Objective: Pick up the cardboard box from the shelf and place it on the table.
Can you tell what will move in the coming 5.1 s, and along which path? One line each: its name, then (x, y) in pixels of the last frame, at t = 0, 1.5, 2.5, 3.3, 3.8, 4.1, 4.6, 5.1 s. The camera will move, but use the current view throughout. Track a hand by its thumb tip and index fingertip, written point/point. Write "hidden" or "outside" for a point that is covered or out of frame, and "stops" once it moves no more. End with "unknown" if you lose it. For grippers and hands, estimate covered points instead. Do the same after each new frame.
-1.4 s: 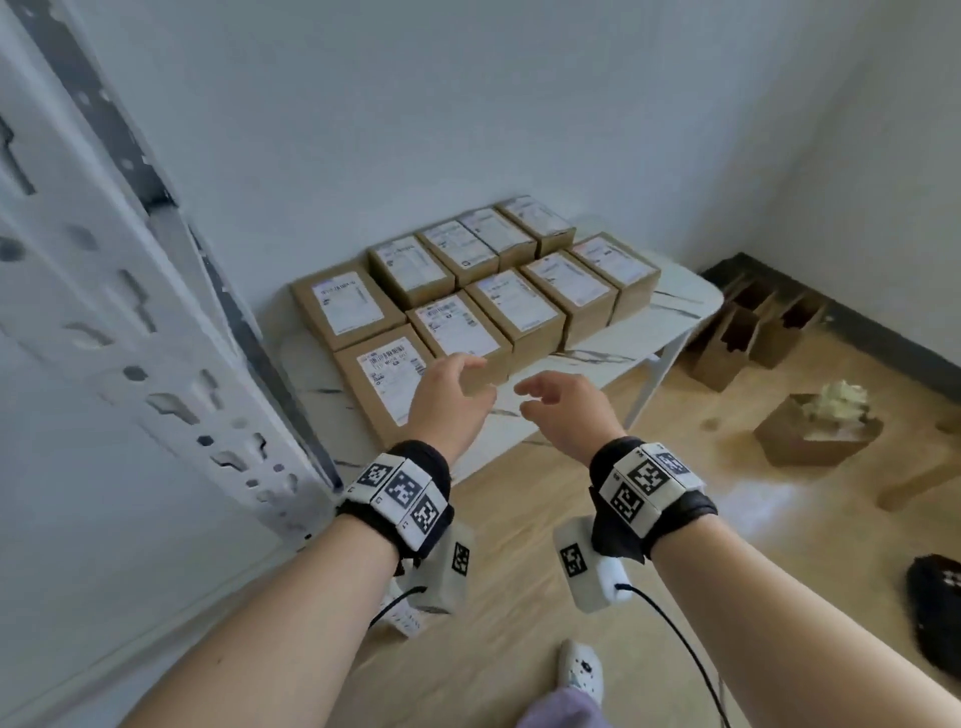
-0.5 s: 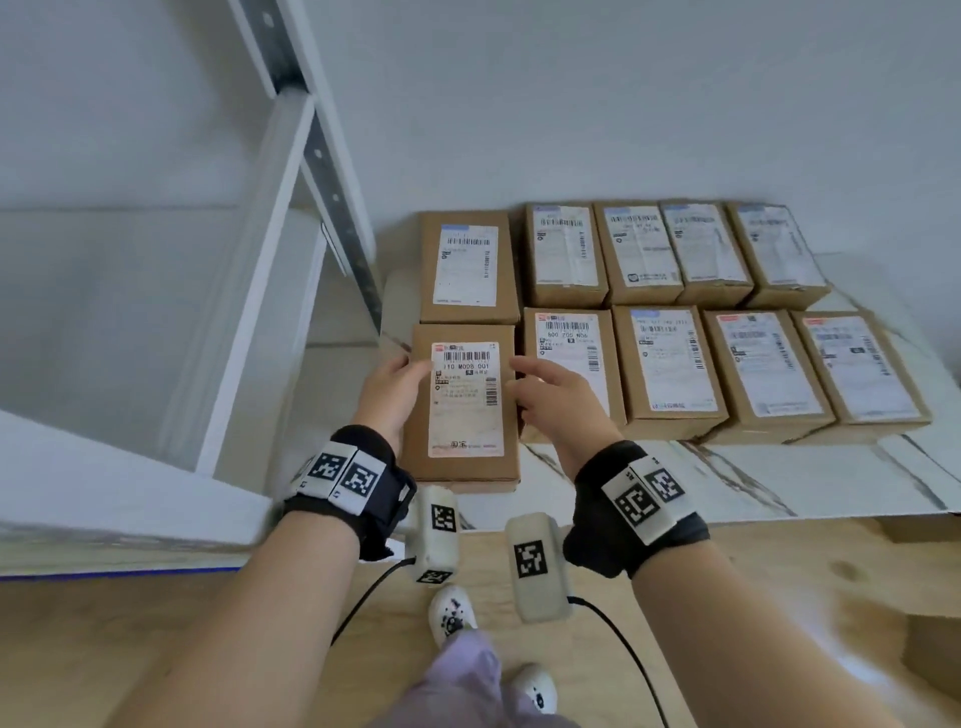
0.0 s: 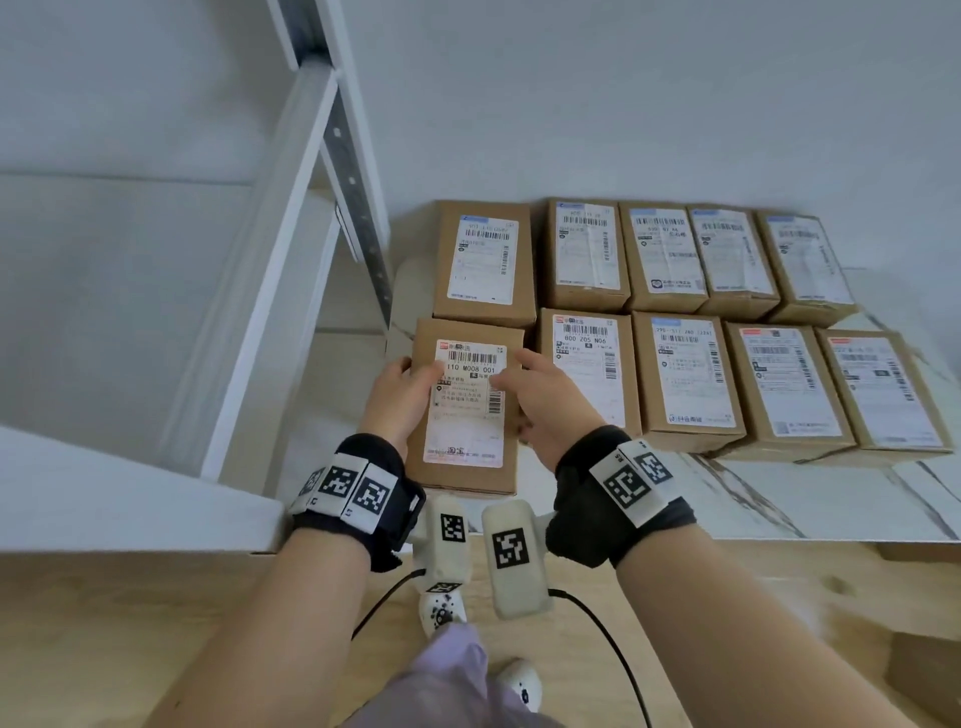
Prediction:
cardboard box with red-marked white label: (467, 404) (451, 640) outside outside outside outside outside outside
left hand: (437, 360)/(437, 359) outside unknown
right hand: (490, 379)/(494, 352) outside outside outside outside outside outside outside

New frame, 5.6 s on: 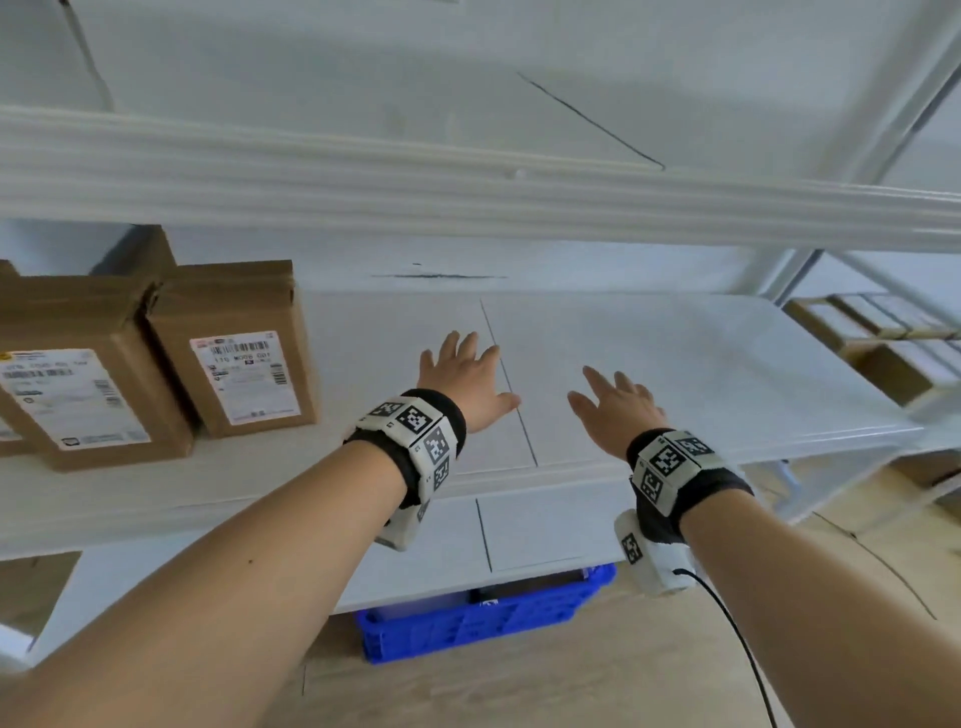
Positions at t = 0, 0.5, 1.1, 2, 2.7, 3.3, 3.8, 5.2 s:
wide cardboard box with blue-marked label: (829, 324) (829, 324) (829, 324) (829, 324) (829, 324) (829, 324) (828, 330) outside
left hand: (519, 393)/(496, 343) (782, 477)/(756, 422) outside outside (917, 315)/(891, 310) (832, 310)/(799, 316) (826, 317)/(807, 324) outside
right hand: (577, 392)/(588, 365) (846, 464)/(836, 439) outside outside outside (869, 308)/(848, 298) (847, 324)/(831, 320) outside

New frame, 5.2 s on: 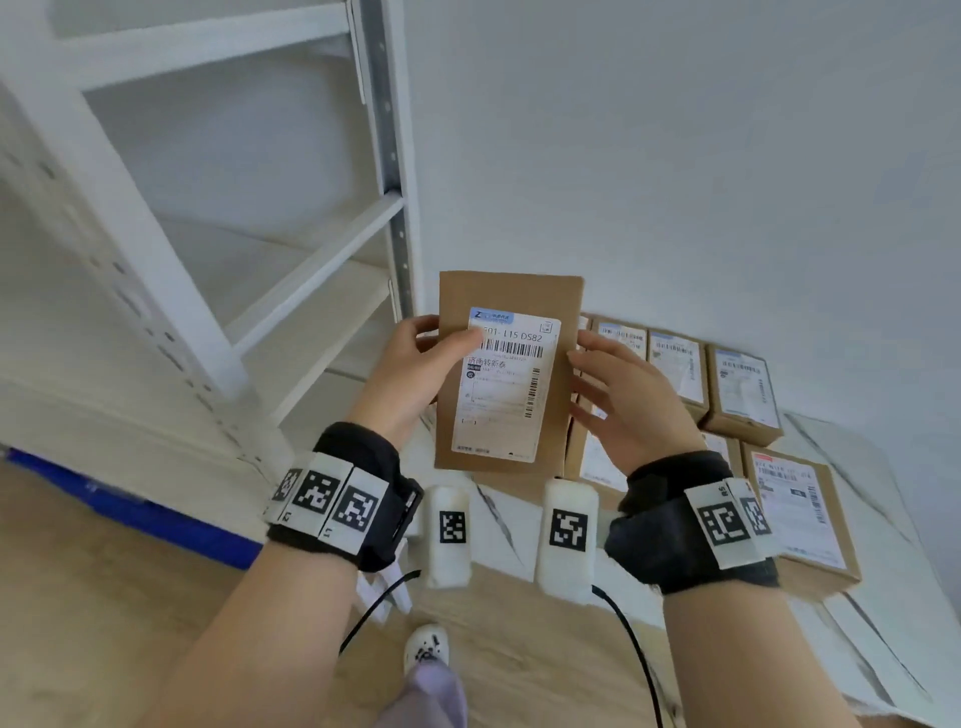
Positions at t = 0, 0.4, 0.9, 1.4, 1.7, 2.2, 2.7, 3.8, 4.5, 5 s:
wide cardboard box with blue-marked label: (508, 375) (377, 521) outside outside outside outside outside outside outside outside
left hand: (482, 332)/(460, 321) (338, 502)/(305, 457) outside outside outside outside outside outside outside outside
right hand: (571, 358)/(564, 334) (447, 484)/(441, 444) outside outside outside outside outside outside outside outside

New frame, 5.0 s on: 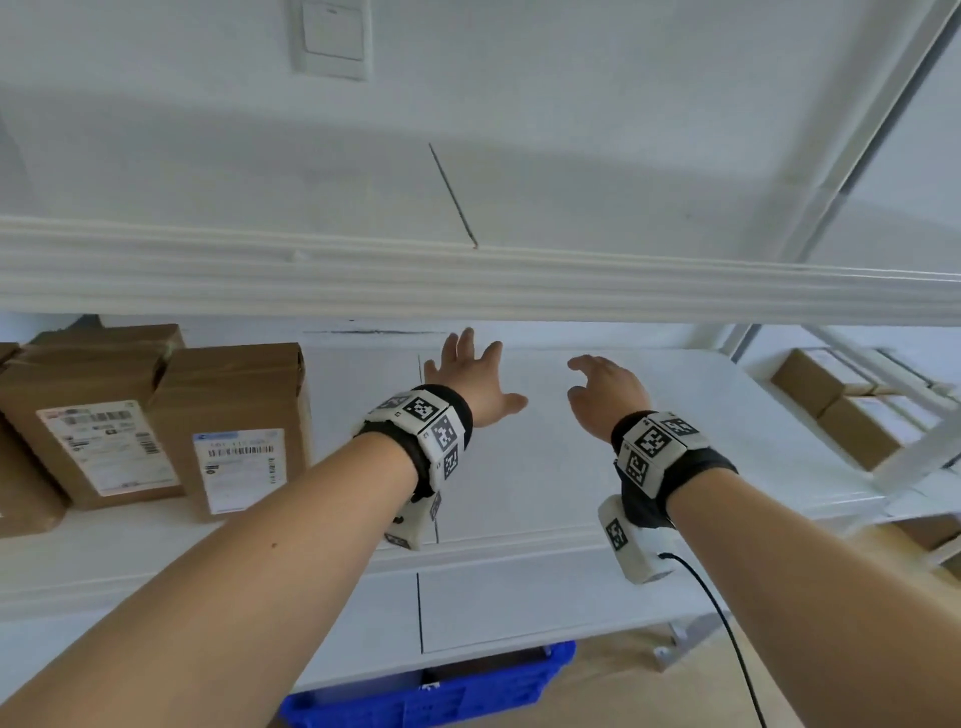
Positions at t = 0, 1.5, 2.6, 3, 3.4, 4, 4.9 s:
small cardboard box with red-marked label: hidden (874, 433) (874, 433) (868, 432) (859, 437) (893, 455) outside
left hand: (524, 397)/(493, 340) outside (887, 400)/(845, 393) (870, 407)/(838, 408) (868, 414)/(836, 416) (916, 431)/(877, 431) outside
right hand: (582, 388)/(572, 360) outside (929, 405)/(906, 400) (900, 403)/(876, 395) (891, 413)/(866, 394) (923, 430)/(895, 417) outside

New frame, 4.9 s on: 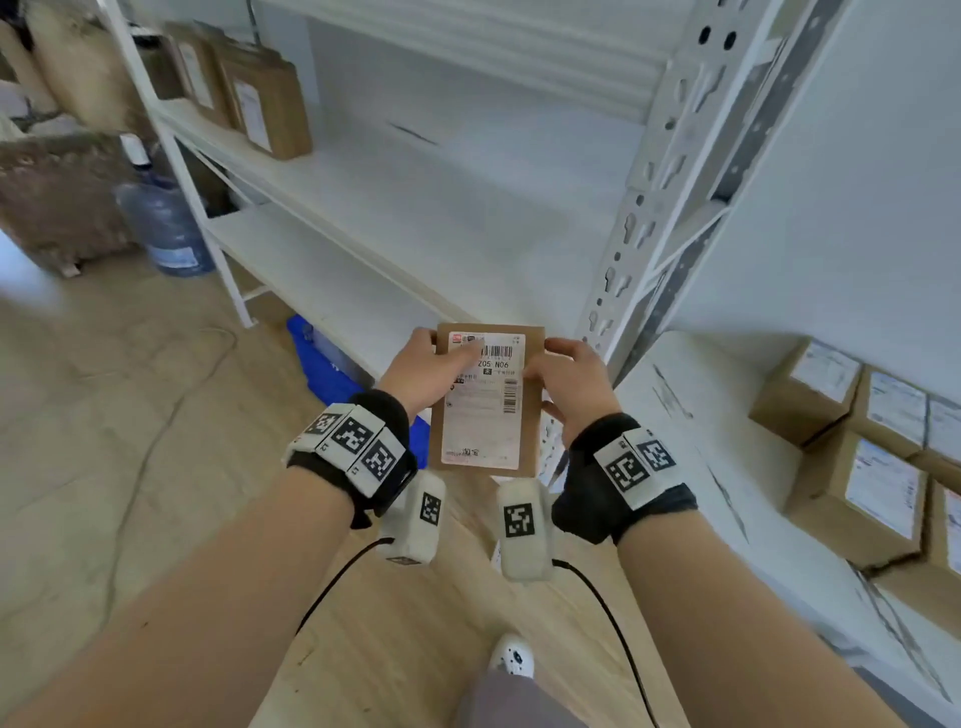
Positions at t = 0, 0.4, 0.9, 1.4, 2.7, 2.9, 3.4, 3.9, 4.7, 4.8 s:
small cardboard box with red-marked label: (486, 399) (397, 283) (349, 168) (317, 145) (312, 123) (313, 123) (303, 113) (303, 113) hidden hidden
left hand: (478, 335)/(459, 342) (376, 195)/(359, 220) (324, 106)/(313, 117) (289, 103)/(290, 106) (295, 83)/(310, 82) (301, 81)/(313, 81) (310, 75)/(327, 68) (339, 148)/(361, 139) (421, 298)/(458, 292) (443, 336)/(485, 329)
right hand: (526, 369)/(536, 341) (430, 245)/(435, 225) (372, 137)/(380, 128) (327, 118)/(331, 110) (313, 103)/(311, 97) (318, 97)/(335, 103) (338, 102)/(360, 93) (360, 151)/(384, 149) (453, 321)/(482, 326) (481, 361)/(516, 364)

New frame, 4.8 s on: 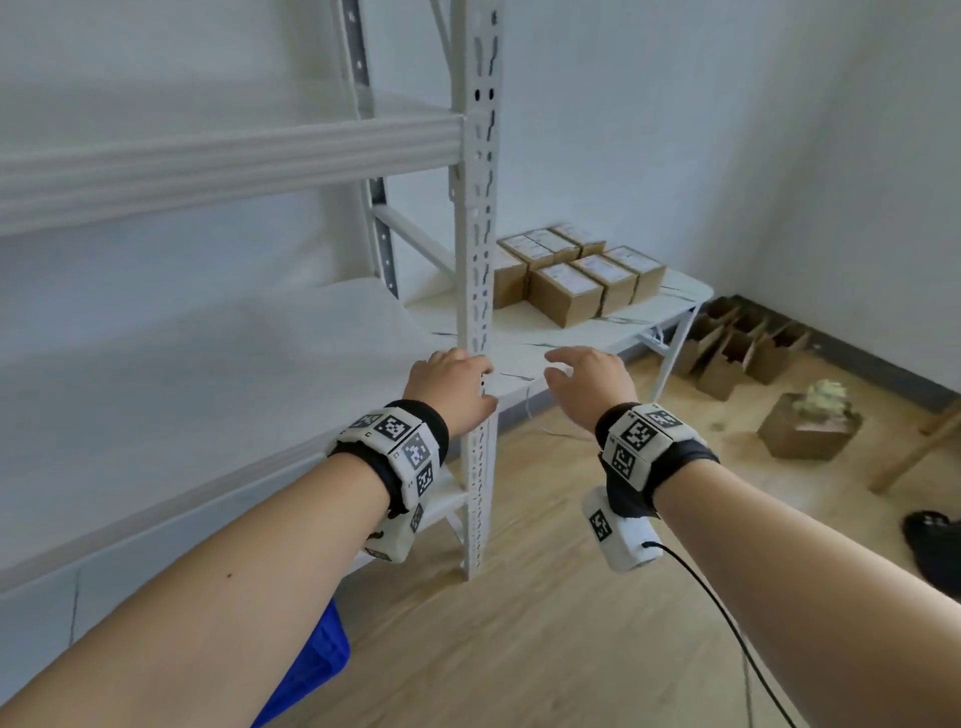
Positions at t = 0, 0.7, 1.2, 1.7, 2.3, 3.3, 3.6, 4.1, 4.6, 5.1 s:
small cardboard box with blue-marked label: (566, 293) (566, 293) (566, 293) (566, 293) (564, 294) (552, 297) (555, 300) (568, 351) (536, 424) (319, 465)
left hand: (497, 394)/(494, 365) (621, 308)/(612, 293) (578, 254)/(569, 250) (555, 267)/(538, 272) (551, 276)/(539, 295) (540, 271)/(531, 290) (540, 276)/(538, 289) (549, 326)/(534, 353) (508, 396)/(485, 438) (246, 426)/(224, 481)
right hand: (553, 366)/(547, 354) (704, 308)/(688, 301) (648, 240)/(634, 237) (595, 251)/(584, 252) (574, 258)/(562, 258) (561, 265)/(550, 261) (558, 266)/(545, 262) (573, 309)/(558, 302) (535, 379)/(507, 361) (321, 407)/(281, 385)

